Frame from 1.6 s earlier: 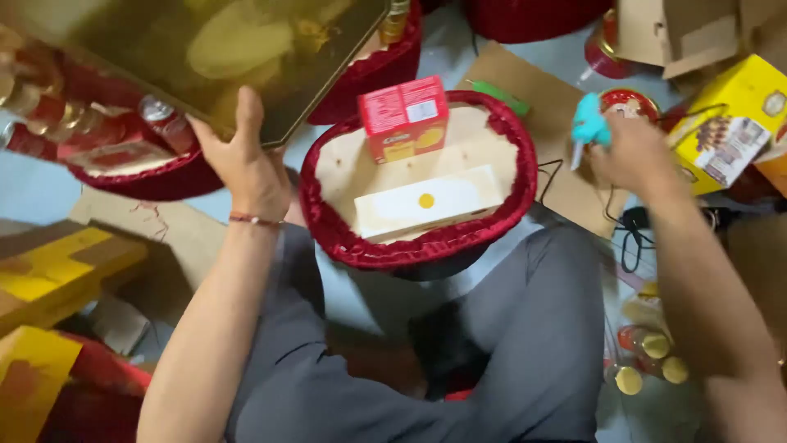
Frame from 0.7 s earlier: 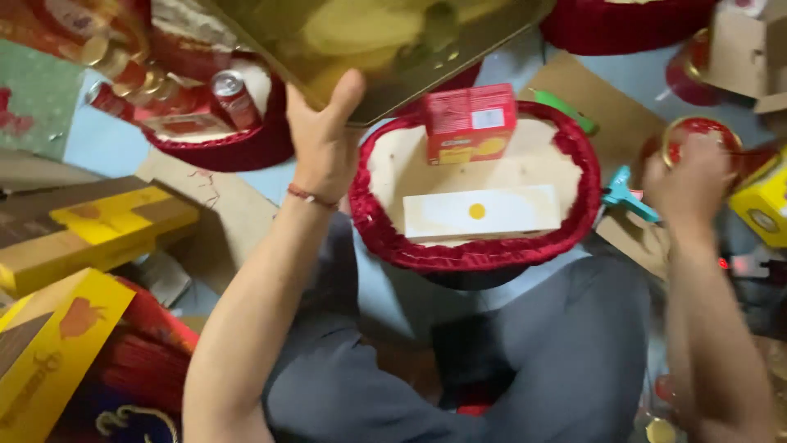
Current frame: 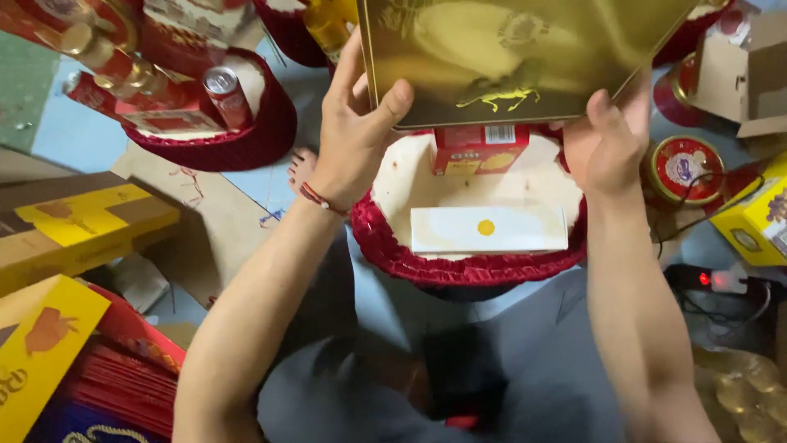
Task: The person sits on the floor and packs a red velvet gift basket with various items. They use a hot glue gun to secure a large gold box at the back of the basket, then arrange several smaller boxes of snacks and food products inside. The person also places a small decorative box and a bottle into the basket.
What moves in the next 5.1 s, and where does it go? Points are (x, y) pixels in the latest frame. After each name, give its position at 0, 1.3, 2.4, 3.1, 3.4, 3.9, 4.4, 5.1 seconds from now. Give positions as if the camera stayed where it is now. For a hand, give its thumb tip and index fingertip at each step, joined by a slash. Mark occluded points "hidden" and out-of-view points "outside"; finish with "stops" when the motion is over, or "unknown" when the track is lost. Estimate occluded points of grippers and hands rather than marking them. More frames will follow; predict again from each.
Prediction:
large gold cookie tin: (510, 43) (500, 70) (501, 73) (496, 70) (499, 69) (498, 69) (495, 77) (488, 79)
left hand: (411, 93)/(378, 20) (406, 123)/(378, 56) (409, 128)/(378, 59) (414, 125)/(383, 55) (440, 150)/(395, 64) (440, 150)/(402, 65) (438, 154)/(405, 77) (436, 156)/(403, 83)
right hand: (595, 100)/(614, 37) (582, 122)/(570, 71) (584, 122)/(572, 69) (582, 122)/(573, 68) (585, 122)/(572, 66) (535, 138)/(542, 96) (526, 145)/(536, 102) (520, 146)/(521, 105)

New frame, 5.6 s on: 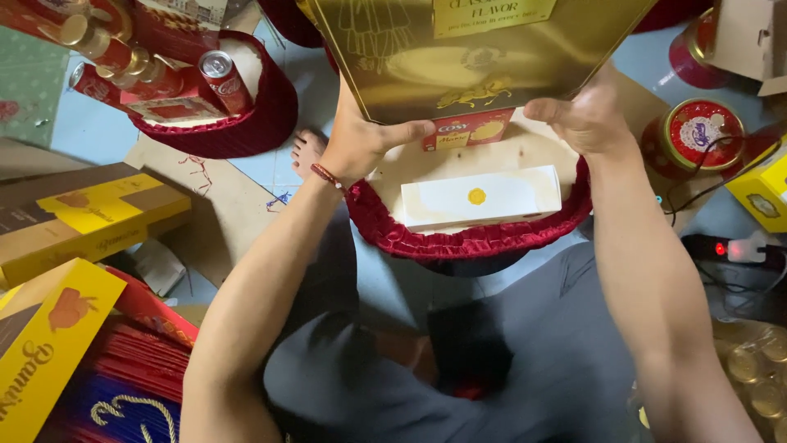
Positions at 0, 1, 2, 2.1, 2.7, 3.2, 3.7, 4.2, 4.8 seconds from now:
large gold cookie tin: (480, 44) (480, 37) (482, 34) (481, 34) (482, 36) (479, 36) (479, 37) (480, 34) (488, 27)
left hand: (427, 129)/(392, 71) (430, 129)/(395, 58) (428, 123)/(389, 49) (429, 125)/(388, 48) (426, 125)/(386, 46) (424, 124)/(387, 46) (425, 124)/(386, 43) (426, 126)/(383, 43) (420, 130)/(373, 35)
right hand: (528, 116)/(542, 52) (522, 110)/(535, 45) (517, 109)/(527, 67) (516, 109)/(525, 66) (512, 112)/(521, 71) (512, 110)/(521, 73) (510, 112)/(521, 65) (512, 111)/(518, 76) (547, 109)/(574, 22)

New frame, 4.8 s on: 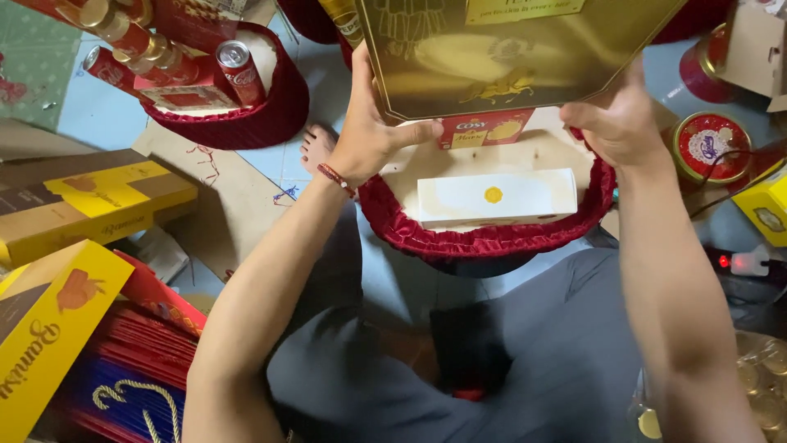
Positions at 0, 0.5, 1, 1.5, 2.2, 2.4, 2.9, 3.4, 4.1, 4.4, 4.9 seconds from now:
large gold cookie tin: (509, 37) (510, 38) (507, 31) (478, 39) (458, 54) (468, 56) (476, 57) (484, 48) stops
teal hot glue gun: hidden hidden hidden (640, 180) (628, 182) (663, 181) (612, 209) (492, 177) (484, 173) (484, 174) (506, 168)
left hand: (436, 134)/(396, 40) (437, 122)/(407, 49) (432, 107)/(399, 37) (408, 89)/(388, 32) (409, 105)/(383, 44) (410, 100)/(399, 52) (409, 95)/(407, 53) (413, 98)/(396, 36) stops
right hand: (561, 120)/(593, 37) (548, 113)/(564, 57) (566, 99)/(576, 49) (766, 67)/(775, 41) (629, 207)/(648, 187) (652, 191)/(664, 181) (609, 192)/(618, 177) (534, 145)/(517, 137) (522, 131)/(530, 141) (524, 133)/(542, 152) (541, 144)/(571, 158)

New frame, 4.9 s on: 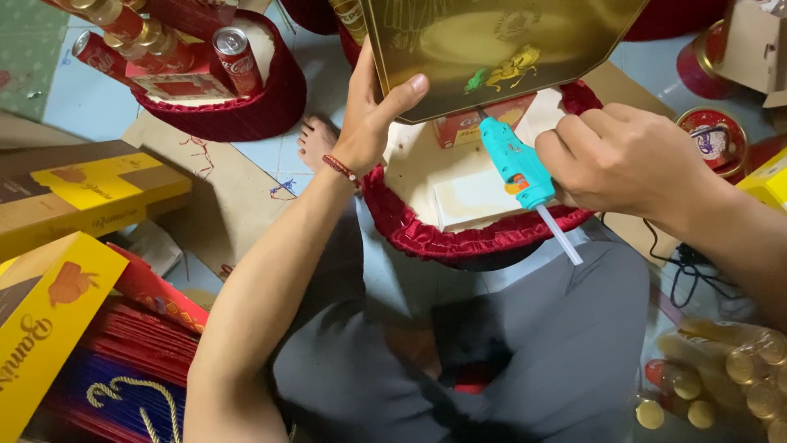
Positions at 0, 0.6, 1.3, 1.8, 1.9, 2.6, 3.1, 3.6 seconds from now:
teal hot glue gun: (515, 161) (521, 161) (539, 155) (552, 151) (559, 150) (569, 148) (637, 130) (685, 122)
left hand: (422, 89)/(408, 24) (423, 89)/(409, 25) (419, 89)/(405, 23) (420, 90)/(404, 21) (419, 89)/(404, 22) (414, 93)/(406, 29) (430, 112)/(395, 16) (432, 108)/(399, 10)
right hand: (549, 138)/(581, 152) (550, 152)/(581, 154) (587, 132)/(607, 151) (596, 134)/(628, 154) (602, 141)/(632, 151) (613, 147)/(632, 140) (628, 144)/(664, 153) (665, 136)/(677, 128)

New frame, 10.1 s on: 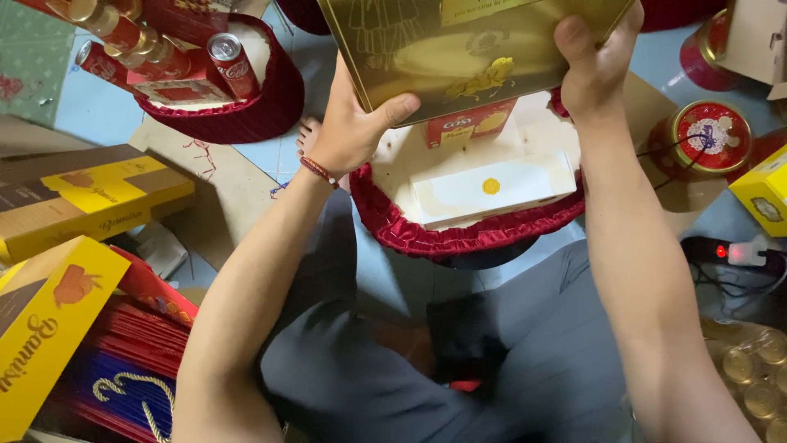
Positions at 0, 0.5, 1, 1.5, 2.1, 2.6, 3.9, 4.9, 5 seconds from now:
large gold cookie tin: (470, 32) (475, 32) (483, 25) (492, 23) (492, 29) (373, 76) (559, 160) (636, 134) (623, 126)
red velvet gift basket: (470, 169) (470, 169) (470, 169) (470, 169) (478, 170) (477, 170) (511, 261) (499, 218) (495, 216)
left hand: (416, 104)/(391, 41) (417, 108)/(382, 30) (420, 119)/(384, 33) (376, 105)/(357, 18) (332, 65)/(392, 50) (351, 97)/(375, 79) (344, 141)/(407, 140) (400, 182)/(436, 162) (399, 182)/(436, 167)
right hand: (568, 36)/outside (567, 33)/outside (579, 33)/outside (650, 36)/outside (594, 166)/(616, 129) (603, 161)/(618, 136) (537, 303)/(561, 272) (491, 309)/(511, 279) (504, 299)/(527, 267)

